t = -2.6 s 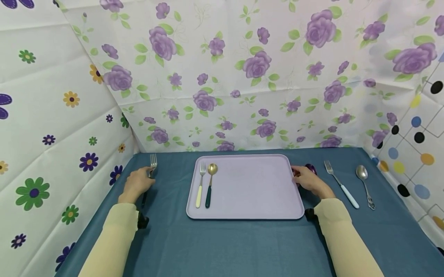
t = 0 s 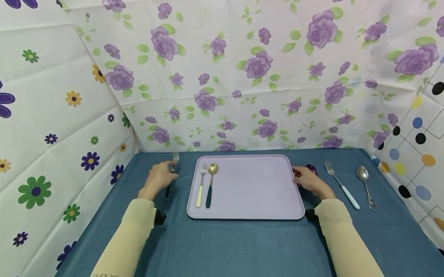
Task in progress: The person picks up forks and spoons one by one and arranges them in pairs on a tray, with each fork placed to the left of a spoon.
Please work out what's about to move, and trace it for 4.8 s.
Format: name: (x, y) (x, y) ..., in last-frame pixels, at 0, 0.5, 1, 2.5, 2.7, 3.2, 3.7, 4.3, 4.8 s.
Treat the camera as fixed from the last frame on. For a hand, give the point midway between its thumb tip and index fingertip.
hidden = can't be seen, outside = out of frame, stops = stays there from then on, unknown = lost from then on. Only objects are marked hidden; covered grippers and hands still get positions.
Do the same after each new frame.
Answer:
fork with dark green handle: (171, 176) (178, 176) (186, 175) (199, 176) (203, 176) (213, 176) (219, 175) (226, 179) (230, 181)
left hand: (175, 168) (180, 167) (189, 167) (202, 166) (205, 167) (214, 168) (219, 168) (226, 174) (228, 180)

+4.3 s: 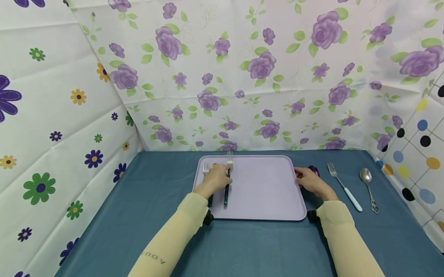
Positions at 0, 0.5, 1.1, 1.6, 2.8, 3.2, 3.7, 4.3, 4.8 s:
left hand: (228, 174) (230, 180) (233, 181) (233, 182) (219, 162) (207, 159) (200, 159) (198, 161) (195, 165)

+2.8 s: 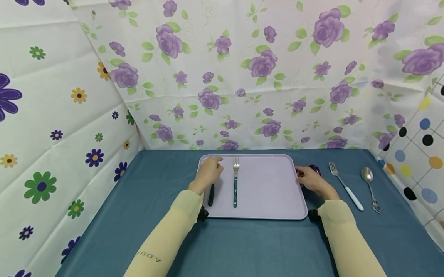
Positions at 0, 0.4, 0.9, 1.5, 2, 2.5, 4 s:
left hand: (220, 161) (207, 159) (201, 158) (199, 160) (196, 164) (194, 170) (196, 173)

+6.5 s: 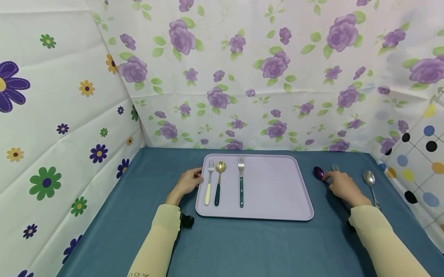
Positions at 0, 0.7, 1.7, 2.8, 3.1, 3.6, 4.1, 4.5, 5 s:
dark purple spoon: (332, 190) (332, 189) (313, 176) (300, 173) (297, 174) (289, 174) (281, 176) (278, 177) (271, 180)
right hand: (322, 182) (320, 176) (301, 164) (290, 161) (286, 160) (279, 161) (273, 162) (269, 164) (264, 167)

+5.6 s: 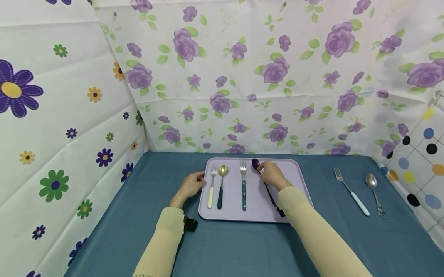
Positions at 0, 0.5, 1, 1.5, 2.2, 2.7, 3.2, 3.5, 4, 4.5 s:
dark purple spoon: (264, 183) (259, 184) (255, 184) stops
right hand: (259, 172) (253, 172) (251, 173) (250, 176) (250, 177) (249, 176) (251, 176) (256, 169) (271, 165) (293, 164)

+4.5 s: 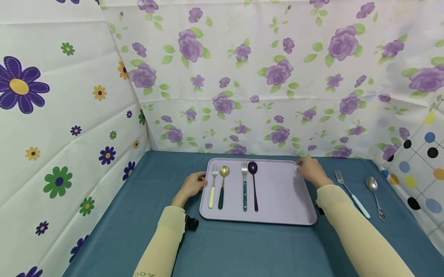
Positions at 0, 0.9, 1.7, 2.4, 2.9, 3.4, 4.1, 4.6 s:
right hand: (294, 166) (317, 171) (331, 170) unknown

